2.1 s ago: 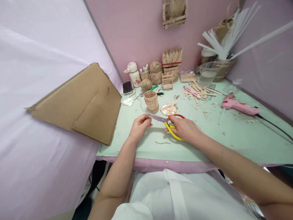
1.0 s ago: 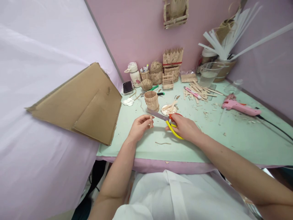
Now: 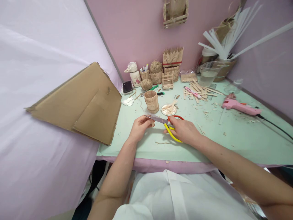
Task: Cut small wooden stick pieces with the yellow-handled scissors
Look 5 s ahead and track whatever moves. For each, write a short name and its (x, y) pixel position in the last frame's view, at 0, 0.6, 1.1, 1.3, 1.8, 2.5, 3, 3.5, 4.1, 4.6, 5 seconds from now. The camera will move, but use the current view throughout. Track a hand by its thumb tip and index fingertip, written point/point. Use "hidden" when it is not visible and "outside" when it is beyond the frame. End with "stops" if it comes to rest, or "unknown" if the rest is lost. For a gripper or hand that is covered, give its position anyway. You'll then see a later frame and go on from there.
yellow and red handled scissors: (166, 122) (166, 122) (166, 122) (167, 122) (169, 116) (166, 121) (166, 121) (167, 122) (169, 117) (166, 121) (166, 122)
right hand: (165, 128)/(170, 123) (165, 128)/(170, 122) (165, 128)/(170, 122) (165, 128)/(170, 123) (170, 122)/(173, 122) (166, 127)/(170, 122) (166, 127)/(170, 122) (166, 128)/(171, 123) (168, 123)/(172, 121) (166, 127)/(170, 122) (166, 128)/(170, 122)

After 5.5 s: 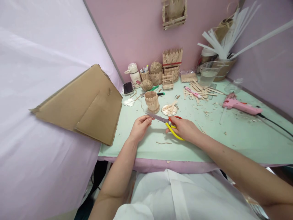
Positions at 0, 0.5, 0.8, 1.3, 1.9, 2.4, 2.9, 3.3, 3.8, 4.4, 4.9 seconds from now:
yellow and red handled scissors: (167, 121) (170, 114) (177, 112) (172, 114) (180, 109) (178, 109) (174, 112) (178, 108) (179, 110) (167, 119) (165, 122)
small wooden stick piece: (151, 118) (149, 115) (155, 122) (160, 130) (160, 124) (166, 132) (167, 135) (166, 129) (165, 130) (153, 118) (154, 118)
left hand: (152, 118)/(153, 120) (151, 116)/(151, 114) (157, 121)/(157, 120) (165, 127)/(164, 127) (164, 119)/(161, 120) (169, 127)/(167, 128) (171, 132)/(170, 132) (169, 127)/(167, 128) (168, 129)/(167, 127) (154, 117)/(152, 116) (155, 118)/(154, 118)
right hand: (168, 126)/(171, 124) (169, 122)/(176, 121) (166, 123)/(175, 120) (165, 126)/(171, 122) (169, 120)/(175, 117) (167, 122)/(172, 119) (170, 128)/(172, 123) (169, 122)/(173, 120) (167, 123)/(172, 120) (164, 128)/(171, 123) (162, 130)/(169, 125)

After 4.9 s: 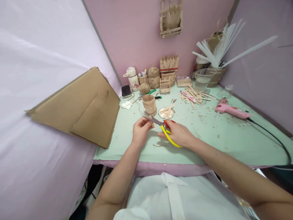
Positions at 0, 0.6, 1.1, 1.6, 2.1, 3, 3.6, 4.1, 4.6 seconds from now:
yellow and red handled scissors: (163, 125) (162, 127) (163, 127) (172, 122) (180, 116) (160, 114) (160, 119) stops
small wooden stick piece: (152, 121) (152, 124) (154, 126) (161, 121) (162, 119) (144, 121) (147, 116) (148, 116) (150, 118)
left hand: (152, 121)/(151, 121) (153, 121)/(152, 122) (157, 121)/(156, 124) (166, 117)/(164, 119) (165, 116)/(163, 117) (148, 115)/(147, 114) (149, 116)/(150, 116) stops
right hand: (159, 133)/(166, 128) (158, 134)/(167, 135) (159, 130)/(172, 137) (168, 126)/(182, 134) (176, 116)/(186, 126) (158, 120)/(163, 119) (158, 126)/(162, 120) (157, 127)/(162, 121) (157, 127)/(163, 123)

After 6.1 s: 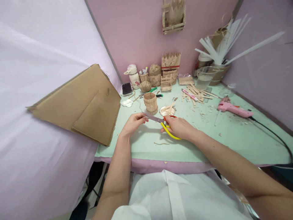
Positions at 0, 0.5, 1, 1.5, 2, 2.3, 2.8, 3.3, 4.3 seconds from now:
yellow and red handled scissors: (163, 121) (163, 117) (162, 118) (162, 119) (162, 119) (163, 118) (162, 119) (162, 120) (165, 113)
left hand: (148, 119)/(149, 120) (149, 116)/(149, 116) (151, 117)/(152, 115) (151, 117)/(151, 116) (151, 117)/(152, 116) (151, 116)/(151, 115) (149, 118)/(150, 115) (148, 119)/(150, 116) (149, 114)/(149, 112)
right hand: (161, 127)/(166, 123) (162, 124)/(166, 121) (159, 126)/(164, 120) (159, 126)/(165, 120) (160, 126)/(165, 120) (160, 124)/(166, 121) (160, 127)/(165, 121) (160, 127)/(165, 121) (163, 120)/(169, 119)

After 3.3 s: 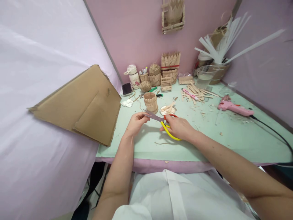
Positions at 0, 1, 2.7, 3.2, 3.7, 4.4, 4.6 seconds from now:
yellow and red handled scissors: (163, 120) (165, 113) (165, 113) (163, 116) stops
right hand: (161, 127)/(166, 121) (163, 119)/(169, 119) (162, 120)/(170, 119) (161, 124)/(166, 121) stops

